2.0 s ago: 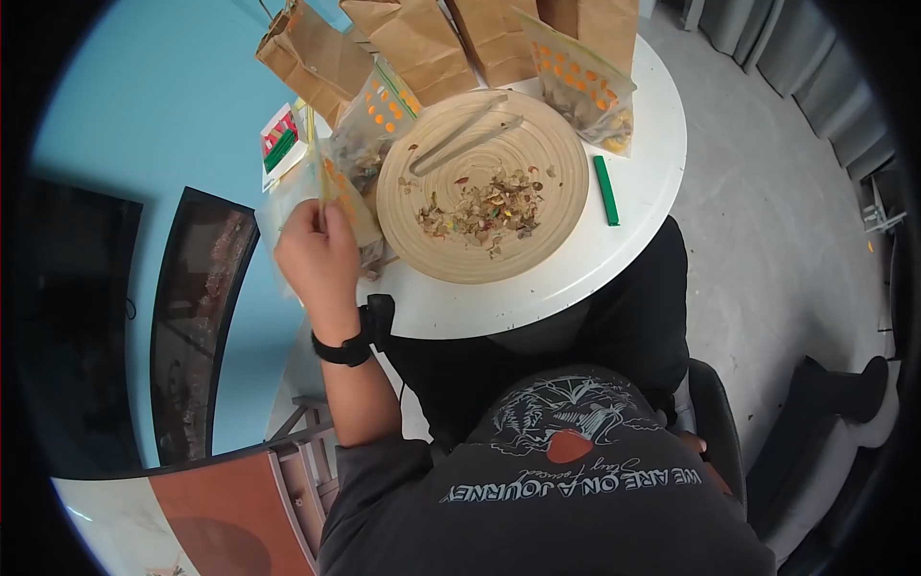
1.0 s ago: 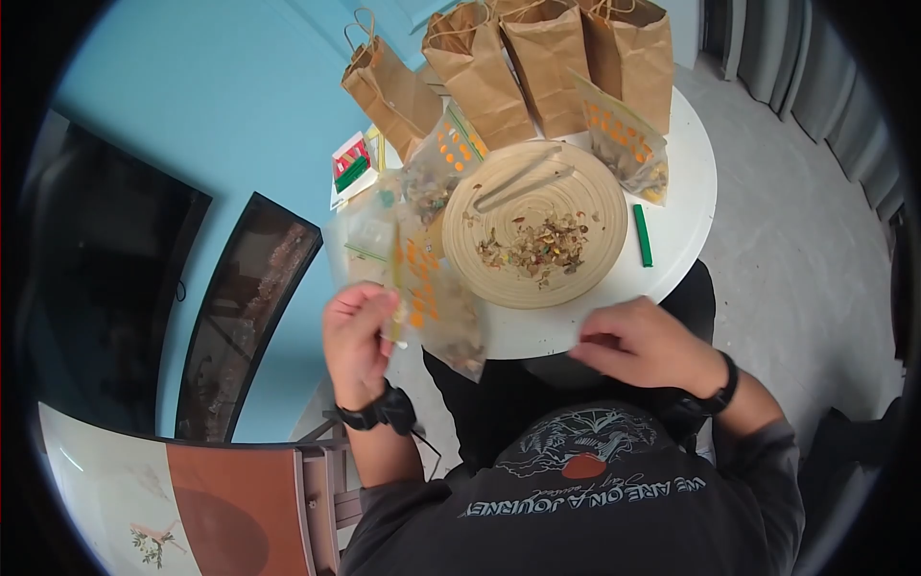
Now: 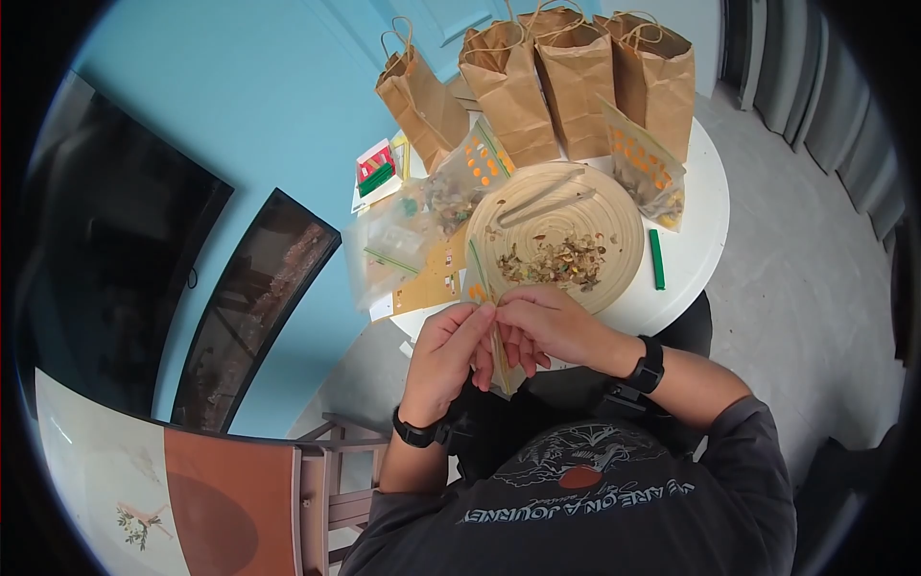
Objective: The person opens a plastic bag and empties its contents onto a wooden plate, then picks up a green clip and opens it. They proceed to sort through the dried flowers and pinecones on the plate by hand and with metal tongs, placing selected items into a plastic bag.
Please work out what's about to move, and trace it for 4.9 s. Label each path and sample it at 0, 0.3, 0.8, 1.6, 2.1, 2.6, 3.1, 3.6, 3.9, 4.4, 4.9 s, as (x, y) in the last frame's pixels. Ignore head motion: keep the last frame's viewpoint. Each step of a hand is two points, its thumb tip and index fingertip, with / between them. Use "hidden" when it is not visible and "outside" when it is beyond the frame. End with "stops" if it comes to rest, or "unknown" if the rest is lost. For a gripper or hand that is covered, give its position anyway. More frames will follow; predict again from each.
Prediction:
clear zip bag with orange dots: (484, 300) (492, 303) (496, 305) (495, 325) (509, 337) (561, 325) (564, 304) (567, 277) (562, 251) (545, 216) (559, 184)
left hand: (486, 305)/(495, 332) (491, 309)/(503, 332) (497, 315)/(505, 339) (418, 328)/(426, 349) (453, 354)/(439, 312) (585, 398)/(558, 294) (558, 288)/(577, 274) (525, 252)/(560, 251) (497, 242)/(538, 244) (466, 226)/(495, 202) (441, 219)/(477, 191)
right hand: (501, 310)/(503, 338) (507, 311)/(509, 338) (514, 323)/(516, 346) (553, 292)/(562, 315) (568, 288)/(571, 315) (611, 249)/(604, 267) (614, 262)/(597, 246) (602, 272)/(597, 243) (600, 223)/(597, 235) (595, 177)/(583, 197) (630, 151)/(608, 160)

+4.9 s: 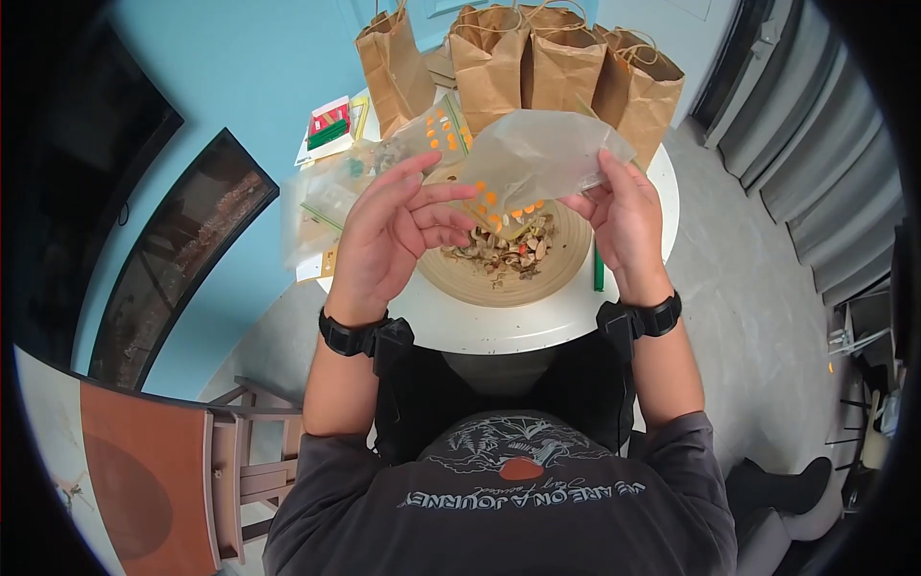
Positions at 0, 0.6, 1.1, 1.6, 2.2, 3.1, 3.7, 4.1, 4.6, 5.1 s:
clear zip bag with orange dots: (532, 164) (532, 163) (514, 185) (493, 200) (330, 161) (374, 197) (387, 189) stops
green plastic sealing clip: (599, 268) (599, 268) (599, 268) (599, 268) (599, 268) (599, 219) (534, 150) (525, 146) (499, 153) (500, 141)
left hand: (402, 175)/(443, 156) (417, 187)/(457, 203) (389, 174)/(438, 187) (372, 182)/(389, 178) (316, 196)/(312, 184) (442, 227)/(439, 207) (521, 186)/(522, 184) (514, 180)/(518, 184) (499, 178)/(504, 189) (503, 177)/(506, 192)
right hand: (605, 151)/(581, 155) (625, 155)/(598, 151) (614, 179)/(605, 183) (605, 197)/(591, 195) (593, 250)/(612, 258) (590, 238)/(599, 244) (525, 201)/(527, 200) (520, 194)/(524, 202) (507, 196)/(504, 203) (515, 176)/(507, 184)

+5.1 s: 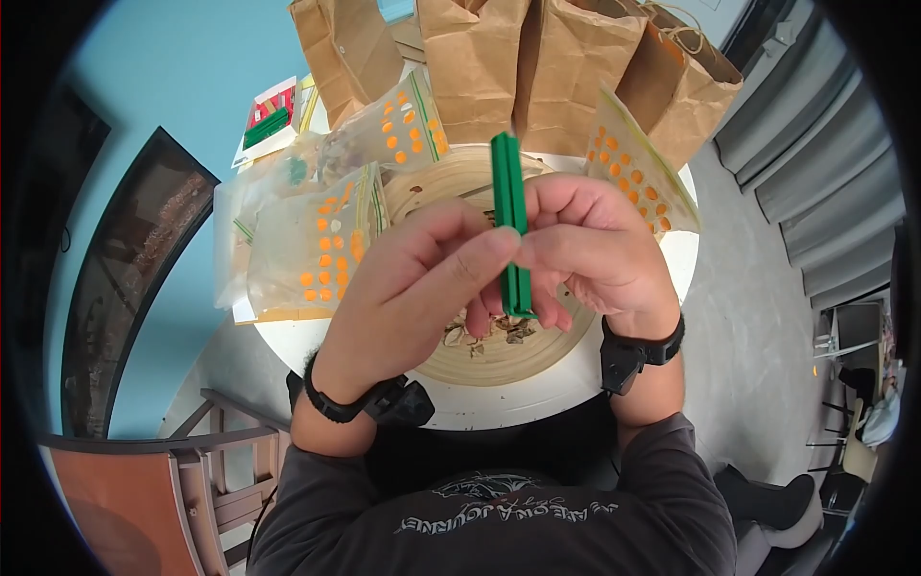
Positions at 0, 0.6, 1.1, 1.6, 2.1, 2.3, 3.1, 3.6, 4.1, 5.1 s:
green plastic sealing clip: (511, 226) (532, 182) (565, 204) (561, 209) (580, 176) (571, 154) (469, 212) (508, 238) (497, 197) (505, 168)
left hand: (497, 239)/(500, 260) (520, 280)/(490, 256) (492, 281)/(499, 244) (493, 291)/(501, 252) (473, 271)/(471, 245) (419, 217)/(427, 203) (290, 187)/(323, 210) (297, 250)/(325, 263) (319, 214)/(338, 226) (345, 220)/(362, 213)
right hand: (519, 239)/(503, 246) (525, 184)/(525, 202) (515, 200)/(501, 224) (523, 206)/(540, 260) (544, 236)/(552, 266) (566, 255)/(598, 291) (584, 247)/(565, 237) (641, 223)/(616, 218) (625, 186)/(599, 189) (628, 155)/(594, 152)

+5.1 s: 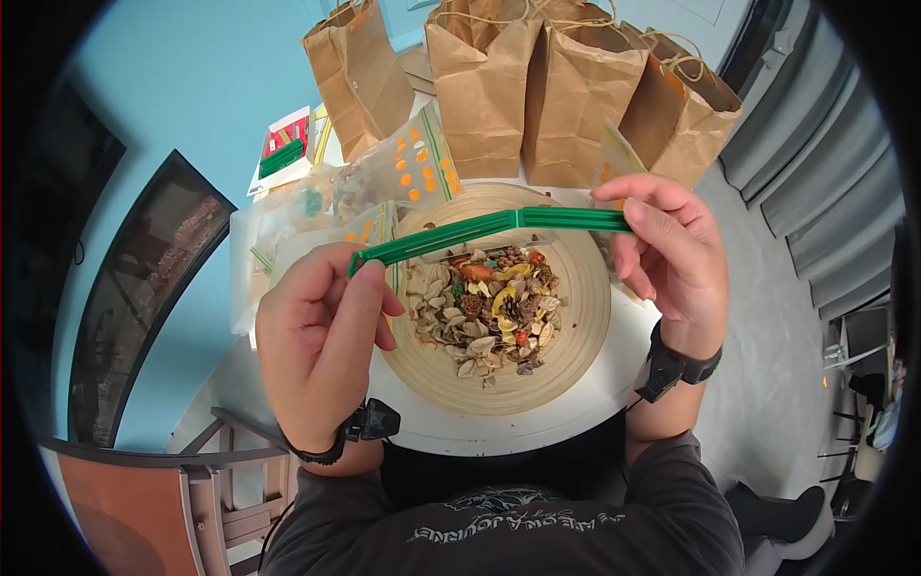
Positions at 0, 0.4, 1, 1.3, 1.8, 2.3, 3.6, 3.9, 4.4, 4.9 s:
green plastic sealing clip: (514, 219) (518, 219) (540, 264) (543, 280) (532, 340) (520, 345) (519, 322) (510, 303) (493, 305) (489, 308)
left hand: (367, 268)/(382, 260) (377, 266)/(387, 267) (397, 287)/(390, 247) (398, 295)/(393, 244) (455, 335)/(440, 277) (496, 355)/(473, 290) (473, 348)/(457, 293) (466, 327)/(443, 272) (471, 331)/(456, 264) (485, 338)/(464, 264)
right hand: (629, 201)/(598, 198) (636, 234)/(608, 198) (640, 197)/(606, 196) (633, 195)/(600, 202) (538, 278)/(519, 264) (514, 341)/(500, 332) (513, 347)/(499, 309) (511, 337)/(506, 296) (508, 328)/(492, 296) (512, 324)/(493, 295)

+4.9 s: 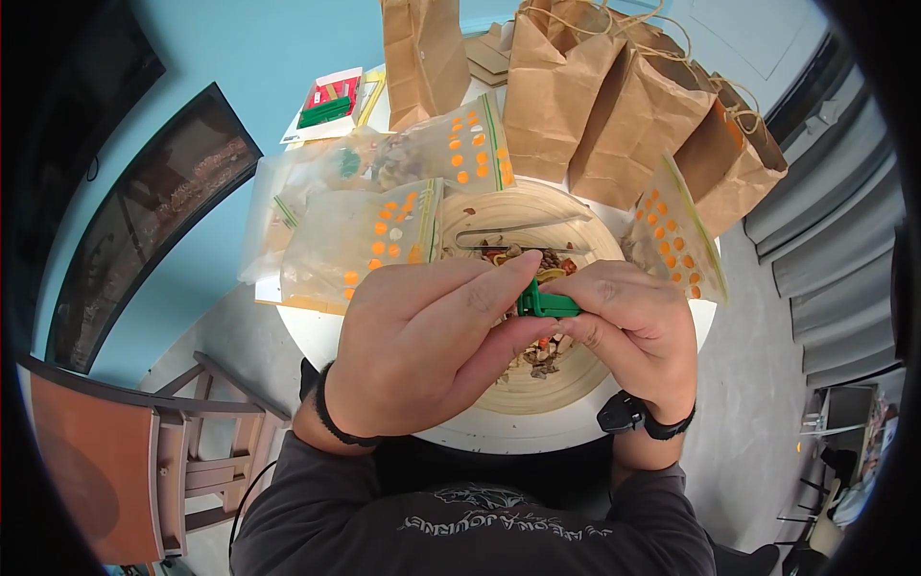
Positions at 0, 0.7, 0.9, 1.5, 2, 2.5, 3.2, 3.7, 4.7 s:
green plastic sealing clip: (548, 304) (546, 305) (547, 301) (581, 296) (574, 300) (571, 322) (566, 338) (571, 345) (568, 372)
left hand: (540, 333)/(547, 254) (532, 334)/(538, 262) (530, 325)/(539, 254) (520, 311)/(531, 243) (526, 319)/(539, 249) (532, 333)/(546, 291) (532, 345)/(554, 312) (528, 350)/(549, 314) (534, 393)/(562, 338)
right hand: (560, 324)/(549, 292) (562, 327)/(556, 294) (561, 325)/(557, 289) (584, 319)/(586, 273) (598, 318)/(591, 314) (570, 346)/(580, 302) (567, 363)/(577, 320) (572, 380)/(594, 328) (558, 386)/(589, 354)

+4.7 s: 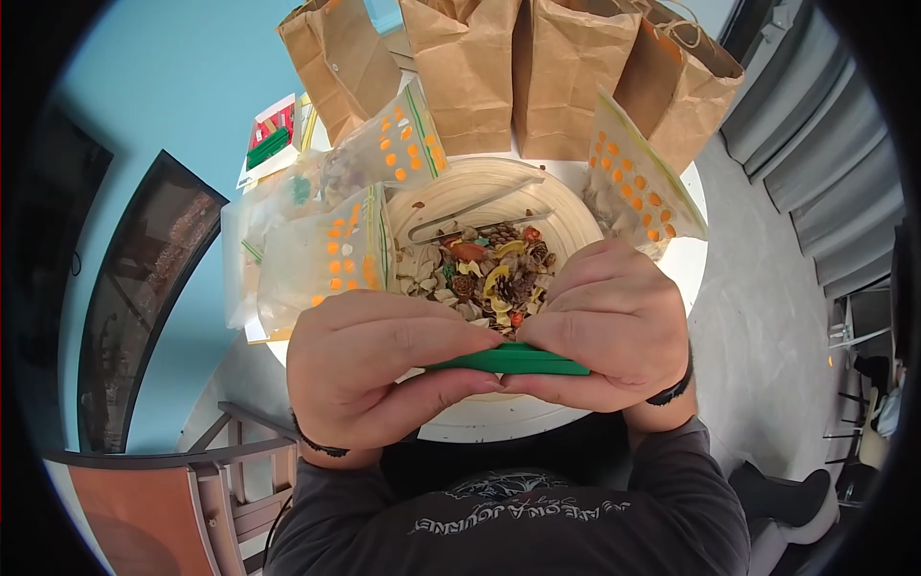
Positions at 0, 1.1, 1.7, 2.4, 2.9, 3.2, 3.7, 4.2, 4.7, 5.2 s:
green plastic sealing clip: (508, 360) (505, 325) (492, 337) (485, 339) (489, 305) (483, 298) (488, 297) (500, 292) (503, 301) (494, 294)
left hand: (478, 387)/(484, 327) (471, 349)/(459, 289) (483, 370)/(462, 321) (480, 413)/(467, 322) (417, 287)/(445, 319) (403, 261)/(437, 329) (408, 254)/(440, 325) (457, 316)/(452, 284) (465, 327)/(467, 283) (459, 321)/(459, 282)
right hand: (505, 375)/(530, 335) (506, 355)/(516, 298) (504, 363)/(509, 301) (497, 348)/(479, 278) (490, 332)/(488, 278) (489, 328)/(491, 275) (492, 328)/(487, 276) (501, 321)/(508, 288) (500, 324)/(501, 285) (499, 324)/(501, 282)

